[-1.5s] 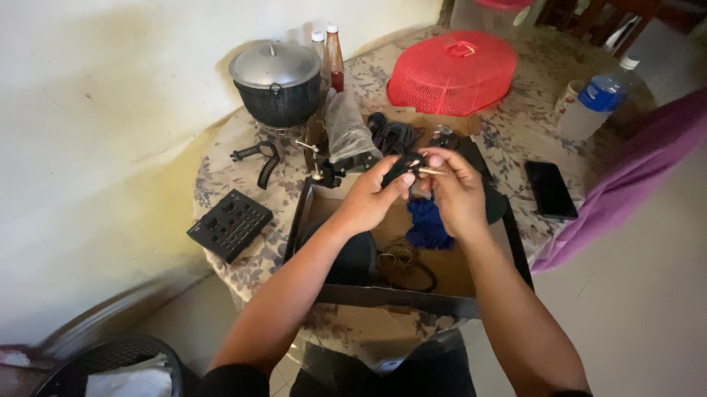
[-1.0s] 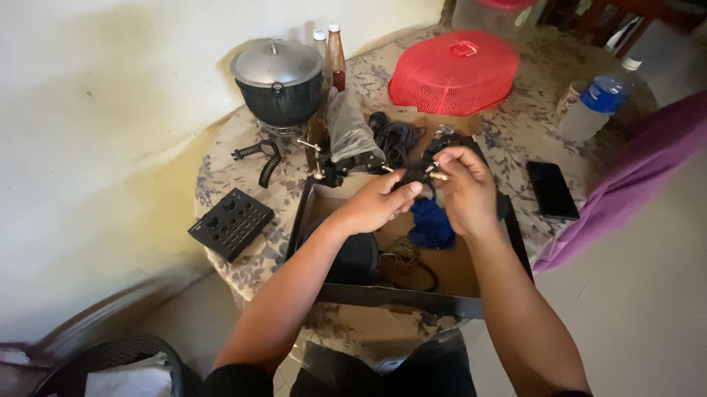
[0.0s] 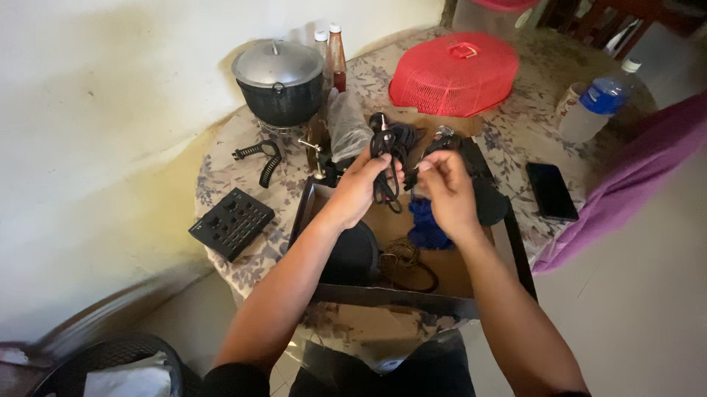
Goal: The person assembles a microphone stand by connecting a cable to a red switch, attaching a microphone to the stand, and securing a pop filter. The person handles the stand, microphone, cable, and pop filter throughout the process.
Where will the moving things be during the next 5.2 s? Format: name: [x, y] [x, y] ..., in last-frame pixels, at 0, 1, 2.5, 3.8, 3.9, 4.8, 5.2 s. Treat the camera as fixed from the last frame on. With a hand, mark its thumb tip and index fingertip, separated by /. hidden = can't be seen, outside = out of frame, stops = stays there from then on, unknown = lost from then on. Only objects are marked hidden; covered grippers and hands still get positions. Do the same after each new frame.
bundled black audio cable: [386, 163] [414, 189] [402, 162] [407, 165] [410, 168] [418, 181] [419, 181]
left hand: [386, 157]/[393, 154] [407, 207]/[414, 197] [403, 173]/[401, 161] [403, 175]/[416, 154] [403, 178]/[420, 157] [417, 191]/[432, 169] [416, 191]/[430, 199]
right hand: [425, 165]/[427, 161] [423, 175]/[423, 166] [408, 176]/[413, 173] [430, 164]/[417, 153] [431, 163]/[414, 156] [437, 165]/[432, 165] [443, 159]/[434, 160]

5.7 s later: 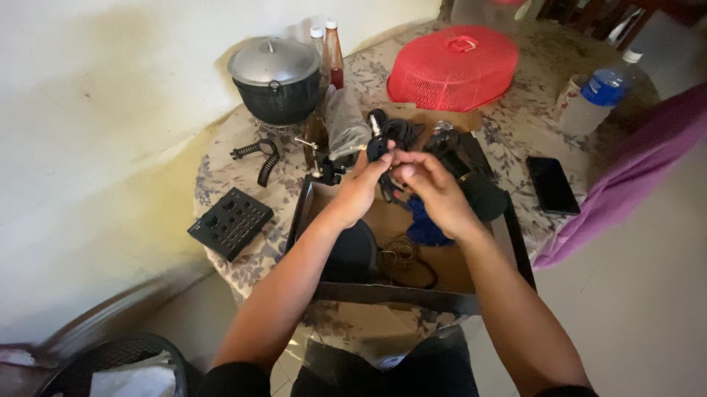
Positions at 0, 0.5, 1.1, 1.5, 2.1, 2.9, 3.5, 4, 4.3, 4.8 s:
bundled black audio cable: [382, 163] [394, 162] [365, 210] [344, 206] [321, 199] [347, 208] stops
black microphone with foam cover: [475, 187] [475, 187] [475, 187] [475, 187] [475, 187] [475, 187] [471, 193] [460, 193] [461, 180] [461, 177]
black shock mount: [444, 148] [444, 148] [444, 148] [444, 148] [444, 148] [449, 154] [441, 154] [434, 149] [425, 142] [421, 134]
left hand: [384, 155]/[391, 143] [394, 178]/[390, 170] [367, 221]/[348, 210] [366, 224]/[349, 214] [366, 225]/[345, 211] [367, 224]/[346, 214] [370, 224]/[353, 208] [409, 181]/[402, 141] [393, 181]/[395, 157] [394, 171]/[388, 152]
right hand: [408, 169]/[402, 161] [397, 191]/[398, 171] [379, 221]/[376, 204] [377, 211]/[370, 203] [366, 205]/[355, 193] [400, 189]/[413, 168] [465, 164]/[478, 169] [463, 160]/[458, 159] [488, 140]/[459, 149] [472, 146]/[450, 144]

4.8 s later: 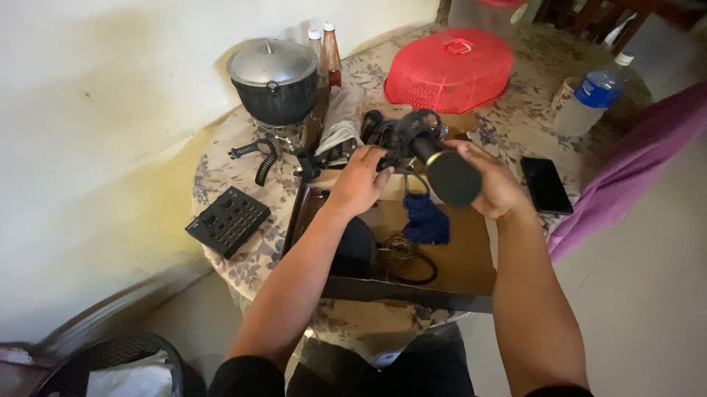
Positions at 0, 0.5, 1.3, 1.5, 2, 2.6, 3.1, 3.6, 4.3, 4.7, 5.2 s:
black microphone with foam cover: [444, 168] [426, 188] [431, 193] [428, 195] [428, 175] [432, 176] [437, 172] [427, 187] [418, 186] [418, 177] [415, 180]
black shock mount: [415, 135] [407, 145] [406, 149] [403, 153] [397, 143] [399, 145] [395, 147] [397, 146] [394, 142] [392, 137] [390, 135]
left hand: [389, 170]/[383, 151] [391, 169]/[382, 156] [400, 175]/[387, 134] [405, 187]/[390, 137] [406, 173]/[378, 128] [387, 181]/[382, 125] [380, 178]/[387, 147] [388, 165]/[384, 145] [386, 153]/[379, 165] [381, 147]/[376, 150] [379, 148]/[378, 150]
right hand: [465, 145]/[444, 143] [435, 151]/[432, 147] [432, 157]/[420, 145] [433, 161]/[424, 143] [402, 176]/[428, 129] [403, 172]/[415, 139] [405, 178]/[411, 148] [395, 182]/[412, 147] [403, 188]/[408, 153] [389, 176]/[419, 151] [403, 186]/[411, 148]

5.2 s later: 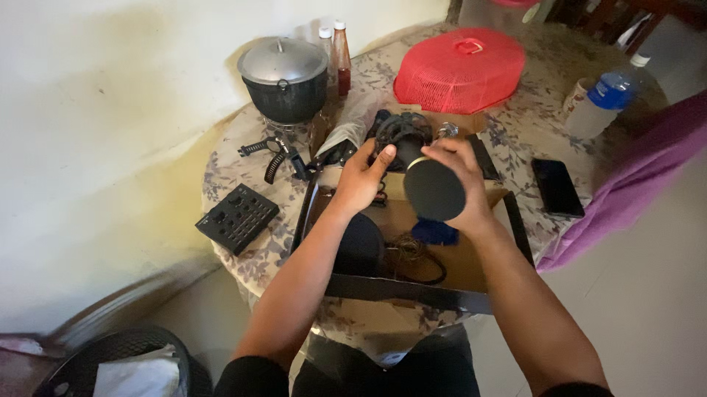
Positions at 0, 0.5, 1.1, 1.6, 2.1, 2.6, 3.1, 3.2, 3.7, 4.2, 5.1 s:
black microphone with foam cover: [429, 181] [432, 179] [454, 165] [472, 169] [437, 177] [433, 182] [458, 186] [454, 192] [430, 255] [439, 266] [434, 244]
right hand: [415, 187]/[425, 149] [403, 180]/[431, 148] [424, 175]/[443, 156] [438, 174]/[455, 159] [406, 179]/[433, 152] [407, 182]/[434, 153] [423, 193]/[442, 171] [424, 213]/[434, 186] [439, 285]/[437, 238] [456, 290]/[453, 261] [436, 266]/[426, 223]

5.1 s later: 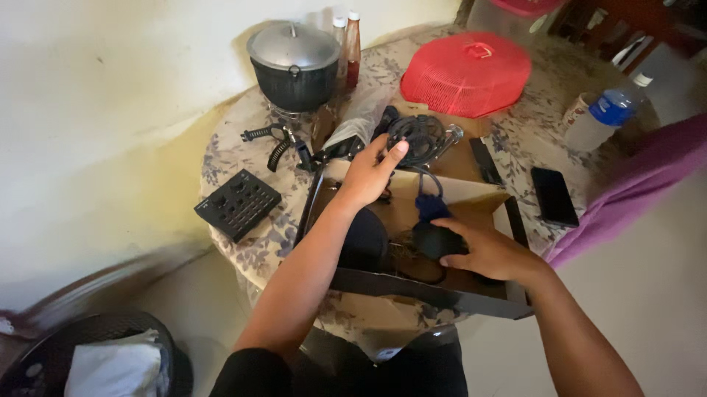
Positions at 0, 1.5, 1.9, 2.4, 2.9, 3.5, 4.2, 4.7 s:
black microphone with foam cover: [444, 244] [476, 277] stops
plastic-wrapped microphone boom arm: [357, 125] [358, 125] [357, 124] [365, 116] [368, 113] [365, 60] [404, 72] [387, 71]
black shock mount: [416, 139] [416, 143] [414, 141] [410, 146] [408, 149] [408, 163] [429, 178] [429, 171]
blue cloth: [432, 208] [450, 200] [468, 180] [487, 159] stops
left hand: [401, 146]/[397, 152] [402, 145]/[399, 146] [401, 146]/[396, 139] [347, 132]/[337, 123] [371, 140]/[344, 140] [364, 106]/[338, 92] [401, 118]/[381, 80] [390, 116]/[367, 86]
right hand: [442, 266]/[433, 223] [460, 212]/[459, 190] [459, 165]/[472, 137] [426, 151]/[432, 131] [416, 160]/[422, 134] [416, 172]/[421, 147] [445, 184]/[434, 150] [444, 188]/[450, 149]

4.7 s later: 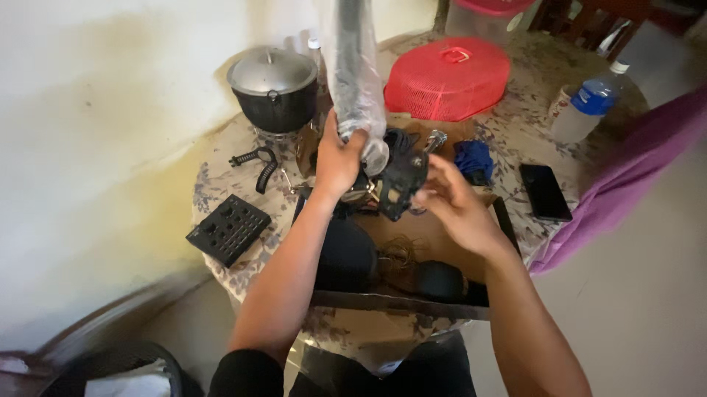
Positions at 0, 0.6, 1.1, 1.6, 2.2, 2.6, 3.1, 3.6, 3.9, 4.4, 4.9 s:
plastic-wrapped microphone boom arm: [356, 88] [347, 97] [346, 95] [318, 93] [316, 93] [337, 94] [361, 106] [354, 107] stops
black shock mount: [404, 181] [396, 175] [408, 211] [394, 231] [384, 235] [365, 241] [354, 248] [361, 243] [360, 247] stops
left hand: [363, 130]/[338, 104] [357, 136]/[336, 118] [356, 132]/[329, 110] [339, 125]/[328, 113] [330, 121]/[311, 106] [343, 124]/[355, 120] [361, 134]/[369, 132] [356, 134]/[367, 131] [360, 133]/[366, 127] stops
right hand: [421, 196]/[423, 158] [374, 211]/[415, 140] [380, 231]/[429, 198] [386, 252]/[407, 238] [387, 261]/[408, 224] [393, 195]/[389, 178] [378, 208]/[378, 191] [392, 198]/[391, 181] [386, 196]/[378, 189] [399, 187]/[391, 194] [407, 186]/[394, 178]

